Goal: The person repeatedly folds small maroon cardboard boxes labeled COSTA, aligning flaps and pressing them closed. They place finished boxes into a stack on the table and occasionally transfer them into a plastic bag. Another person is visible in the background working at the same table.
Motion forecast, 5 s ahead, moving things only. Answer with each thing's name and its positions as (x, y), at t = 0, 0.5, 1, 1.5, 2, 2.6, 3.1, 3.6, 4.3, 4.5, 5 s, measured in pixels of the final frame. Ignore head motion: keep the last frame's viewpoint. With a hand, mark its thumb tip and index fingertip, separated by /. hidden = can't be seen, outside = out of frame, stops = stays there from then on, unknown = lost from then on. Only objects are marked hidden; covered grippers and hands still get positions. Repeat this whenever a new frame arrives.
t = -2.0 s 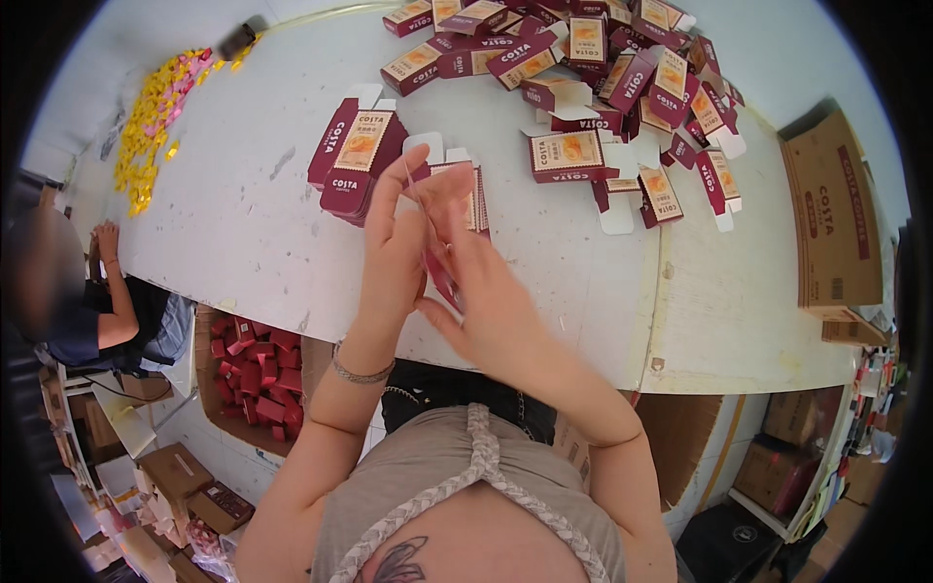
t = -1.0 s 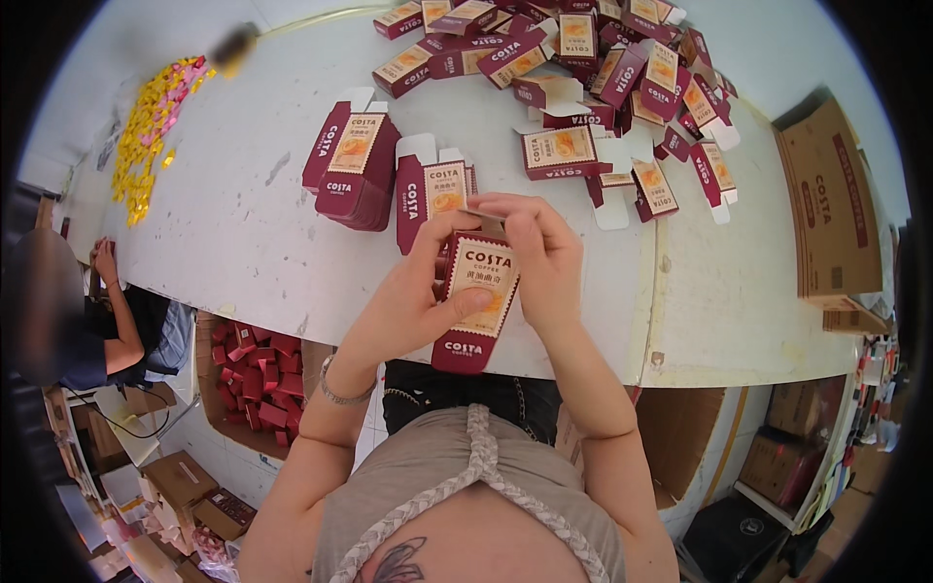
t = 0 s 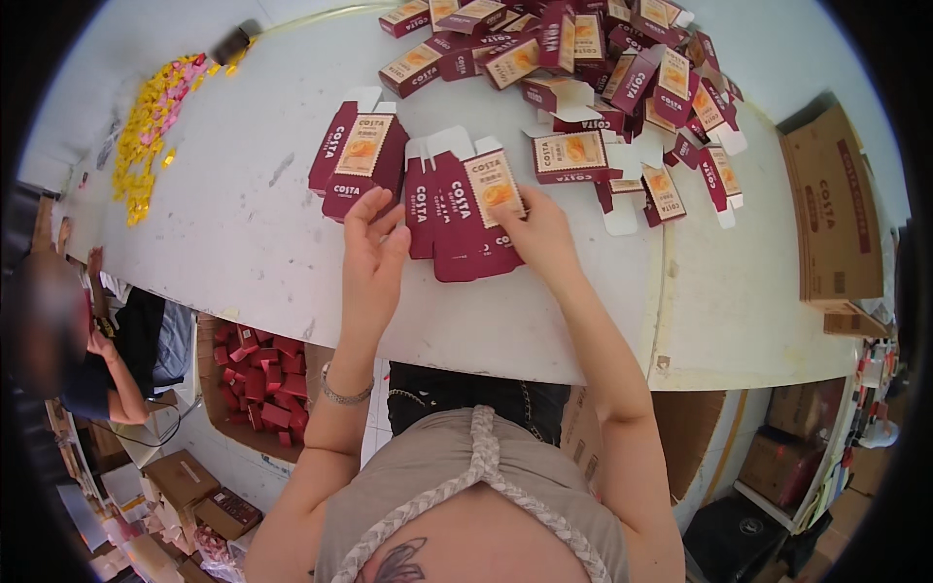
maroon COSTA box: (478, 204) (486, 258) (482, 300) (470, 305) (620, 14) hidden hidden hidden hidden hidden hidden
maroon COSTA box: hidden (521, 186) (521, 186) (521, 186) (507, 188) (480, 261) (508, 277) (473, 308) (566, 52) (589, 7) hidden
maroon COSTA box: hidden hidden (443, 203) (443, 203) (443, 203) (443, 203) (443, 203) (443, 203) (443, 203) (449, 204) (462, 239)
left hand: (402, 225)/(380, 186) (447, 223)/(466, 164) (487, 277)/(466, 227) (478, 291)/(456, 232) (412, 238)/(401, 199) (462, 203)/(463, 189) (509, 257)/(495, 181) (487, 282)/(468, 233) (360, 233)/(336, 192) (396, 235)/(379, 199) (434, 206)/(441, 167)
right hand: (489, 207)/(500, 190) (461, 277)/(515, 174) (503, 227)/(505, 227) (491, 271)/(482, 242) (511, 235)/(521, 180) (512, 264)/(521, 213) (517, 251)/(545, 195) (517, 230)/(513, 222) (531, 157)/(552, 132) (465, 209)/(486, 185) (473, 273)/(480, 208)

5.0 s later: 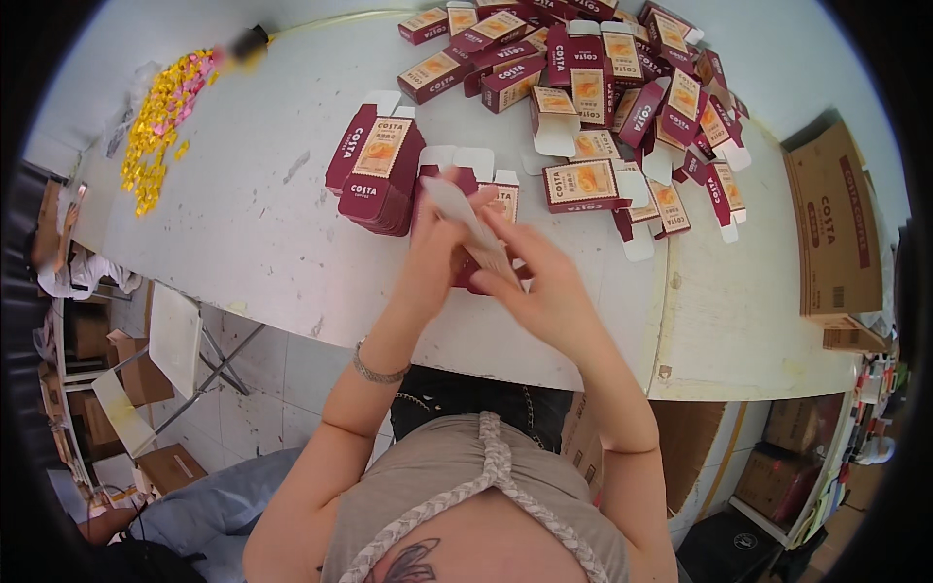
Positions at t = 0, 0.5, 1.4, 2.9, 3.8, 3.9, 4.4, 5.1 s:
maroon COSTA box: (478, 240) (492, 307) (573, 90) hidden hidden hidden hidden hidden
maroon COSTA box: hidden (469, 203) (469, 203) (502, 294) (560, 44) stops
maroon COSTA box: hidden hidden hidden (464, 203) (481, 231) (476, 245) (517, 271) (492, 304)
left hand: (450, 209)/(457, 172) (498, 284)/(480, 232) (374, 233)/(352, 187) (497, 295)/(463, 230) (425, 207)/(417, 180) (430, 202)/(426, 177) (519, 281)/(467, 189) (487, 300)/(468, 225)
right hand: (485, 276)/(495, 213) (500, 255)/(514, 234) (568, 148)/(582, 125) (517, 241)/(506, 225) (505, 253)/(512, 230) (503, 269)/(509, 240) (509, 237)/(539, 187) (518, 246)/(504, 223)

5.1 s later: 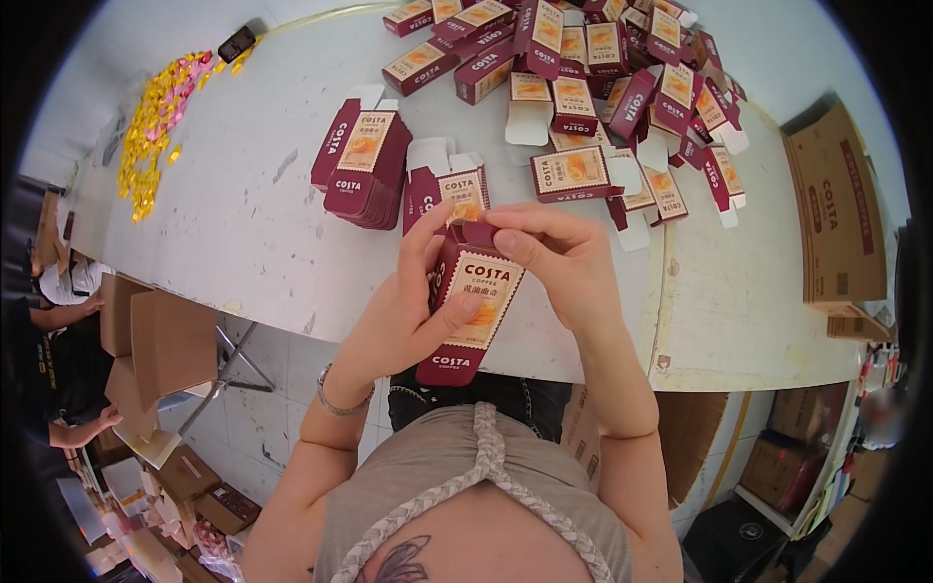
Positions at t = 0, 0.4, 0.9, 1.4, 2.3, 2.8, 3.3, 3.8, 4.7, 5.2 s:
maroon COSTA box: (472, 299) (511, 117) (573, 26) hidden hidden hidden hidden hidden hidden hidden
maroon COSTA box: (449, 194) (449, 194) (452, 236) (490, 266) (457, 315) (572, 41) (572, 41) (572, 41) (572, 41) hidden
maroon COSTA box: hidden hidden hidden hidden (443, 201) (474, 208) (465, 241) (465, 262) (461, 302) (542, 90)
left hand: (471, 293)/(451, 217) (391, 248)/(359, 190) (407, 205)/(414, 180) (489, 262)/(451, 178) (450, 285)/(429, 230) (399, 232)/(384, 195) (434, 230)/(444, 164) (441, 241)/(449, 170) (475, 297)/(434, 238) (348, 242)/(341, 201)
right hand: (501, 237)/(488, 213) (556, 112)/(565, 90) (481, 269)/(476, 238) (471, 244)/(522, 168) (484, 273)/(469, 251) (493, 208)/(508, 190) (457, 273)/(480, 182) (445, 324)/(466, 214) (480, 248)/(472, 228) (543, 165)/(558, 139)

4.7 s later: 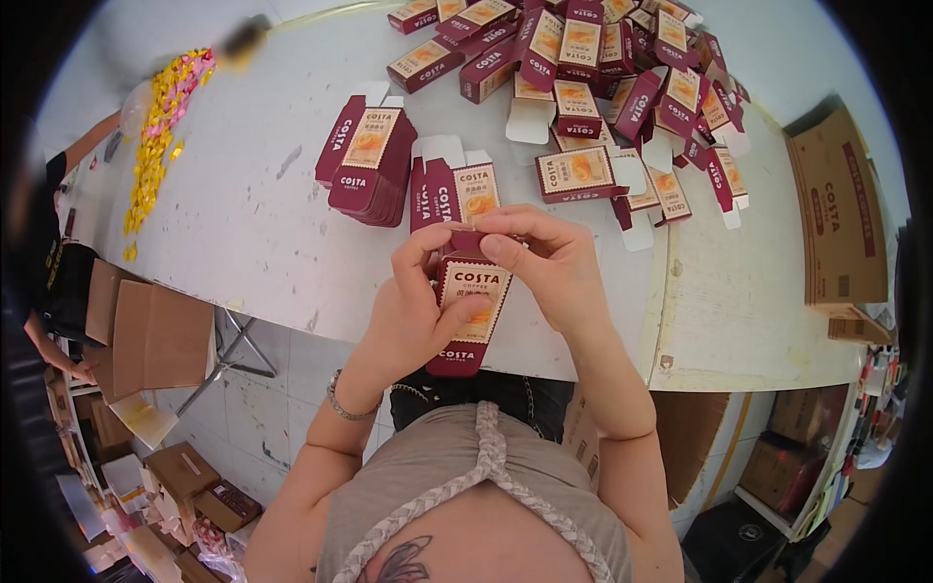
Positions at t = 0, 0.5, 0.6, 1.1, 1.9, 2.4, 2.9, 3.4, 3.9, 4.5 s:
maroon COSTA box: (469, 299) (550, 89) (644, 43) (644, 43) (644, 43) (644, 43) (644, 43) hidden hidden hidden
maroon COSTA box: (464, 194) (464, 194) (464, 194) (476, 257) (473, 306) (458, 306) (475, 246) (630, 8) hidden hidden
maroon COSTA box: hidden hidden hidden hidden (442, 193) (442, 193) (442, 193) (484, 216) (461, 261) (470, 303)
left hand: (481, 294)/(441, 235) (354, 238)/(347, 197) (371, 232)/(366, 195) (445, 226)/(455, 186) (479, 291)/(464, 232) (468, 307)/(431, 225) (418, 264)/(397, 218) (402, 214)/(398, 186) (423, 202)/(448, 173) (468, 286)/(447, 229)
right hand: (487, 245)/(479, 225) (550, 164)/(564, 138) (500, 191)/(535, 155) (476, 285)/(481, 228) (486, 248)/(491, 232) (484, 246)/(472, 230) (527, 196)/(510, 185) (502, 240)/(508, 218) (447, 273)/(494, 182) (500, 234)/(495, 223)

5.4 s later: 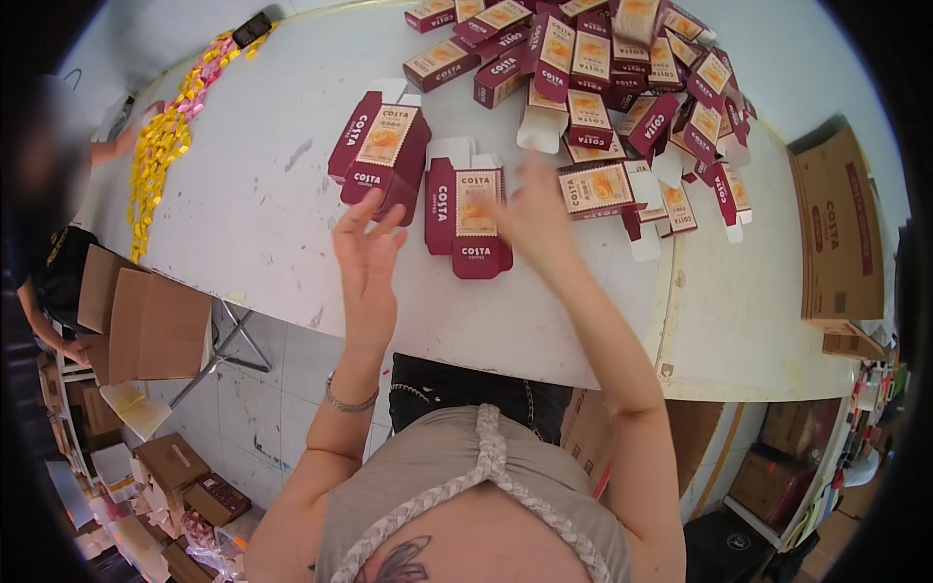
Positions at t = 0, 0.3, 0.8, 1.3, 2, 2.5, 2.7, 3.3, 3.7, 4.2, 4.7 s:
maroon COSTA box: (469, 211) (502, 213) (499, 263) (514, 314) (473, 310) (536, 65) stops
maroon COSTA box: hidden hidden hidden (480, 203) (480, 203) (480, 213) (471, 229) (487, 257) (490, 314) (487, 315) (620, 39)
left hand: (382, 239)/(366, 200) (419, 217)/(408, 188) (451, 230)/(454, 172) (490, 292)/(476, 238) (465, 308)/(451, 245) (415, 244)/(402, 203) (405, 217)/(406, 193) (446, 212)/(450, 176) (480, 279)/(473, 246) (484, 302)/(460, 243) (389, 240)/(378, 198)
right hand: (490, 194)/(528, 154) (506, 227)/(511, 213) (463, 265)/(514, 180) (522, 234)/(517, 236) (485, 286)/(475, 255) (484, 216)/(523, 171) (487, 249)/(494, 204) (467, 264)/(528, 178) (498, 249)/(503, 241) (505, 274)/(489, 241) (531, 175)/(563, 139)

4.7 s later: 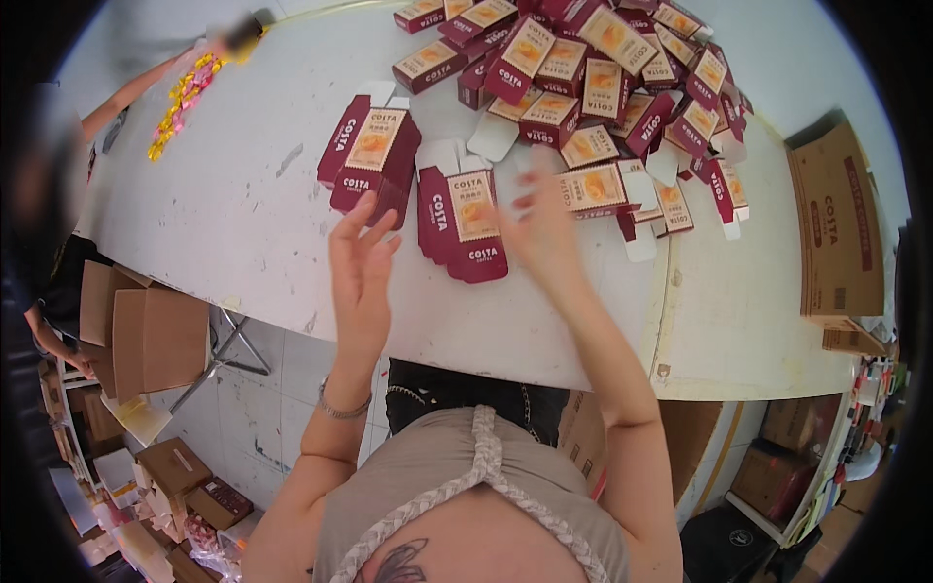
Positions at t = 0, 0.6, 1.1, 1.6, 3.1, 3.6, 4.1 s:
maroon COSTA box: (466, 216) (478, 262) (504, 301) (501, 326) hidden hidden hidden
maroon COSTA box: hidden hidden hidden (483, 207) (452, 255) (452, 269) (480, 273)
left hand: (377, 246)/(367, 203) (454, 240)/(461, 201) (494, 294)/(461, 206) (501, 315)/(480, 253) (407, 210)/(421, 188) (432, 228)/(440, 177) (453, 249)/(452, 192)
right hand: (523, 175)/(555, 138) (470, 289)/(472, 225) (483, 255)/(522, 192) (516, 236)/(507, 235) (476, 287)/(463, 251) (431, 322)/(480, 212) (450, 297)/(508, 196)

